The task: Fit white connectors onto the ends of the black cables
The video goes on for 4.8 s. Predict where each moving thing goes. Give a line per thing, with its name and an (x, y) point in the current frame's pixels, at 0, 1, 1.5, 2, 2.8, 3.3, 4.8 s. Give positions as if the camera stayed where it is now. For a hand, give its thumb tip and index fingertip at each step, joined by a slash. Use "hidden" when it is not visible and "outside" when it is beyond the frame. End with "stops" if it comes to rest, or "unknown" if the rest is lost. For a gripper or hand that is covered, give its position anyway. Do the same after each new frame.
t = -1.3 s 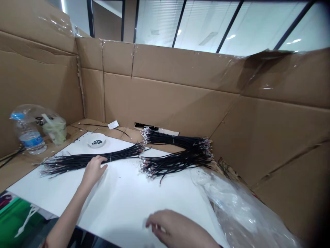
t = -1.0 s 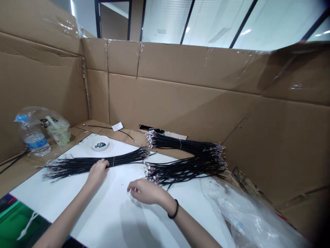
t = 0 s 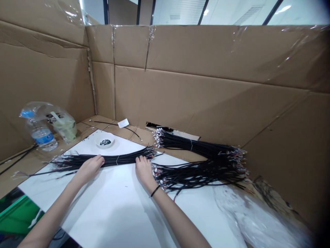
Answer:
black cable: (77, 170) (27, 148) (7, 150) (50, 101) (82, 216) (105, 206) (131, 207)
left hand: (104, 165)/(103, 162) (66, 150)/(61, 153) (45, 147)/(40, 150) (81, 135)/(70, 141) (91, 216)/(87, 226) (166, 216)/(169, 198) (159, 202)/(168, 207)
right hand: (134, 164)/(136, 159) (111, 181)/(111, 175) (114, 182)/(114, 176) (133, 171)/(131, 170) (160, 209)/(154, 199) (166, 212)/(159, 209) (169, 202)/(168, 207)

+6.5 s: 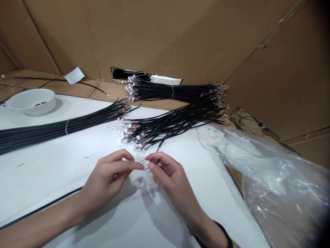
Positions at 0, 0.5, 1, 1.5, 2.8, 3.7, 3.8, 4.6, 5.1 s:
black cable: (64, 196) (63, 197) (62, 199) (63, 199) (59, 202) (52, 204) (47, 207) (31, 219) (52, 203)
small white connector: hidden hidden hidden hidden hidden hidden (155, 174) (149, 176) (145, 171)
left hand: (128, 166)/(146, 170) (129, 164)/(144, 167) (129, 166)/(144, 170) (134, 166)/(140, 173) (136, 164)/(136, 170) (138, 166)/(139, 173) (138, 172)/(140, 176) (142, 175)/(141, 178) (140, 169)/(138, 177)
right hand: (148, 162)/(145, 161) (149, 162)/(145, 161) (147, 168)/(140, 166) (149, 172)/(143, 165) (154, 173)/(146, 162) (158, 179)/(157, 177) (157, 176)/(158, 179) (148, 181)/(148, 171) (143, 175)/(144, 169)

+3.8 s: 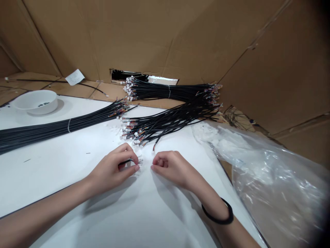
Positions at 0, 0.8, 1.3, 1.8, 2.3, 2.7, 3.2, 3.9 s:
black cable: (57, 192) (44, 201) (61, 188) (74, 182) stops
small white connector: (153, 166) (146, 165) (142, 161) stops
left hand: (137, 164)/(138, 167) (140, 165)/(139, 169) (138, 160)/(137, 167) (137, 157)/(137, 165) (134, 158)/(137, 164) (135, 159)/(138, 164) (134, 159)/(136, 165) (136, 159)/(138, 159)
right hand: (154, 168)/(155, 170) (144, 168)/(145, 162) (140, 164)/(142, 160) (139, 160)/(141, 159) (138, 162)/(140, 160) (137, 160)/(139, 159) (139, 163)/(136, 162) (139, 162)/(140, 160)

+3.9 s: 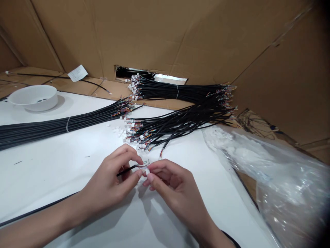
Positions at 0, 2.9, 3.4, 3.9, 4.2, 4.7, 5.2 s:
black cable: (64, 198) outside outside outside outside outside outside
small white connector: (147, 172) (134, 154) (132, 154) (135, 155) (136, 155) (132, 152) (131, 151)
left hand: (141, 168)/(143, 169) (138, 158)/(133, 157) (137, 158)/(133, 157) (136, 160)/(134, 158) (133, 163)/(134, 158) (135, 152)/(133, 156) (134, 153)/(132, 155)
right hand: (146, 174)/(146, 171) (176, 128)/(177, 114) (147, 153)/(142, 152) (143, 165)/(134, 164) (144, 164)/(135, 164) (143, 165)/(135, 166) (146, 161)/(138, 163)

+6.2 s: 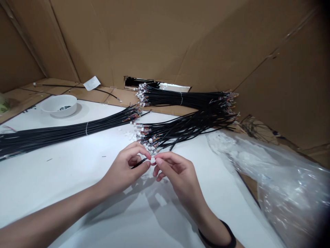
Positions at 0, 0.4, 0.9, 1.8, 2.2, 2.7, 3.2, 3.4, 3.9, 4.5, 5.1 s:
black cable: (62, 203) (62, 204) (63, 203) (73, 191) (74, 192) (66, 197) (74, 192) stops
left hand: (152, 161)/(151, 163) (154, 158)/(153, 163) (154, 163)/(151, 166) (149, 166)/(153, 166) (152, 167)/(153, 170) (151, 163)/(149, 165) (148, 161)/(148, 164) stops
right hand: (156, 158)/(153, 160) (156, 164)/(153, 160) (153, 161)/(151, 161) (155, 157)/(155, 162) (156, 157)/(155, 159) (156, 161)/(155, 158) (156, 160)/(155, 156) (156, 161)/(155, 157) (153, 162)/(152, 158) (153, 162)/(153, 158) (151, 164)/(150, 160)

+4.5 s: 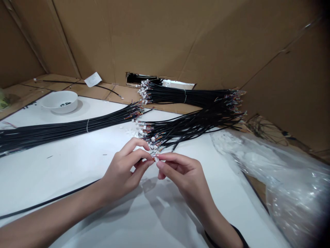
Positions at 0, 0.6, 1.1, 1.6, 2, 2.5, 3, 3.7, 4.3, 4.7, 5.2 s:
left hand: (149, 159)/(152, 163) (148, 160)/(153, 165) (149, 160)/(152, 165) (149, 158)/(152, 163) (149, 160)/(152, 165) (144, 154)/(151, 152) (141, 158)/(152, 155) (143, 158)/(148, 158) (144, 160)/(148, 162) (146, 163)/(150, 167) (147, 164)/(152, 167)
right hand: (156, 162)/(156, 158) (154, 164)/(153, 160) (153, 164)/(152, 160) (156, 165)/(155, 159) (156, 165)/(152, 161) (158, 165)/(157, 156) (158, 166)/(157, 152) (158, 165)/(156, 159) (160, 162)/(156, 161) (158, 162)/(159, 165) (158, 163)/(157, 170)

